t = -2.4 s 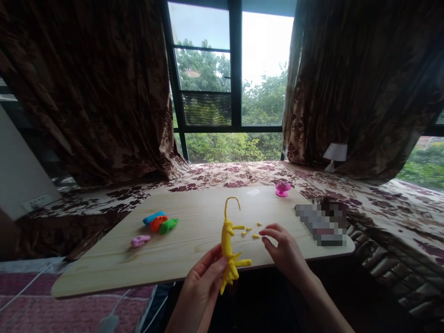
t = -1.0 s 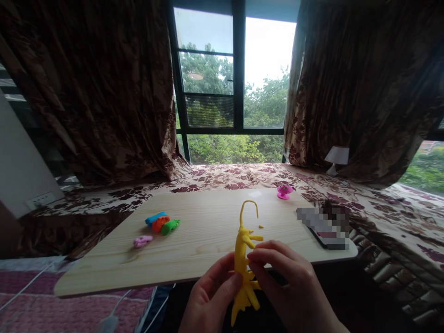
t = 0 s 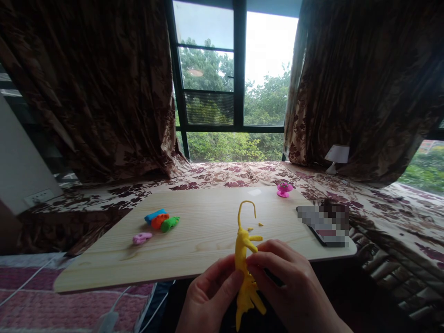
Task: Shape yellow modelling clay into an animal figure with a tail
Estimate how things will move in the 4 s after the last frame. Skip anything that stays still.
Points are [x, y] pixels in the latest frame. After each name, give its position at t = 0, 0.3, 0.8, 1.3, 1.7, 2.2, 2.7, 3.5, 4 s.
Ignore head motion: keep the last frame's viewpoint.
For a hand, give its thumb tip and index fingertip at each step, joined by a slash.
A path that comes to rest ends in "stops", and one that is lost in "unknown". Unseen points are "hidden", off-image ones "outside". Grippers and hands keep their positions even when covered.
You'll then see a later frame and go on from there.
yellow clay animal figure: [242, 265] [243, 265] [243, 265] [245, 266] [245, 267] [242, 262] [244, 263] [248, 262] [230, 236]
left hand: [241, 270]/[241, 257] [240, 267]/[243, 255] [241, 266]/[246, 255] [242, 268]/[246, 255] [247, 274]/[247, 261] [244, 269]/[240, 253] [251, 276]/[246, 260] [253, 279]/[249, 262] [228, 246]/[230, 237]
right hand: [255, 266]/[242, 264] [260, 273]/[247, 258] [259, 270]/[247, 265] [259, 269]/[247, 268] [256, 269]/[249, 271] [264, 271]/[257, 259] [259, 267]/[254, 268] [256, 270]/[254, 274] [276, 262]/[272, 248]

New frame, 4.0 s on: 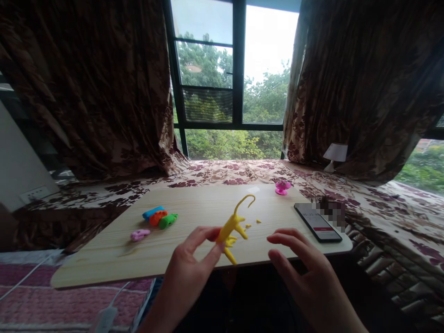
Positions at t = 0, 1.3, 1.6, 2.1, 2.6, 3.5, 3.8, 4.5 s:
yellow clay animal figure: [228, 233] [212, 227] [211, 226] [213, 216] [227, 251] [229, 264] [230, 265] [234, 265]
small yellow clay piece: [258, 221] [258, 221] [258, 221] [258, 221] [254, 229] [243, 250] [239, 252] hidden
left hand: [226, 243]/[228, 234] [204, 213]/[205, 212] [212, 218]/[212, 218] [219, 215]/[217, 217] [222, 242]/[227, 233] [225, 253]/[231, 243] [229, 255]/[230, 245] [233, 258]/[232, 247]
right hand: [273, 258]/[269, 245] [282, 247]/[277, 245] [280, 242]/[276, 243] [274, 228]/[270, 229] [260, 221]/[259, 223] [250, 256]/[239, 251] [245, 256]/[236, 252] [245, 255]/[236, 257]

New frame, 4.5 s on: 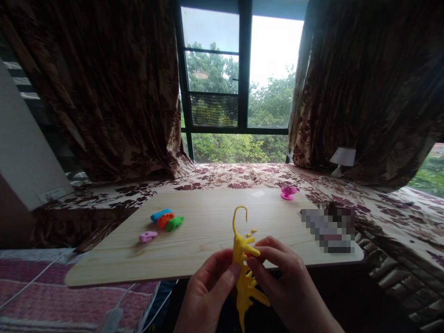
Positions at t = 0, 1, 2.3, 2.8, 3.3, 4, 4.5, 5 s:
yellow clay animal figure: [241, 270] [245, 272] [249, 272] [250, 274] [246, 280] [250, 296] [251, 299] [216, 268]
left hand: [240, 263]/[238, 252] [244, 266]/[243, 256] [250, 268]/[245, 255] [249, 268]/[249, 256] [242, 264]/[249, 256] [247, 269]/[258, 268] [249, 274]/[258, 275] [215, 257]/[218, 241]
right hand: [252, 260]/[243, 262] [253, 263]/[247, 263] [256, 263]/[254, 264] [256, 268]/[255, 267] [263, 264]/[259, 259] [265, 279]/[253, 275] [260, 281]/[262, 290] [265, 230]/[258, 230]

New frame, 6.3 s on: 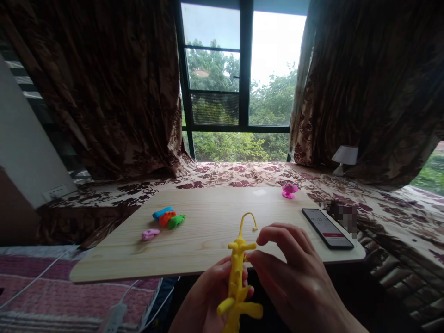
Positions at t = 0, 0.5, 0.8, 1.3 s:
right hand: [262, 263]/[250, 262] [254, 265]/[248, 266] stops

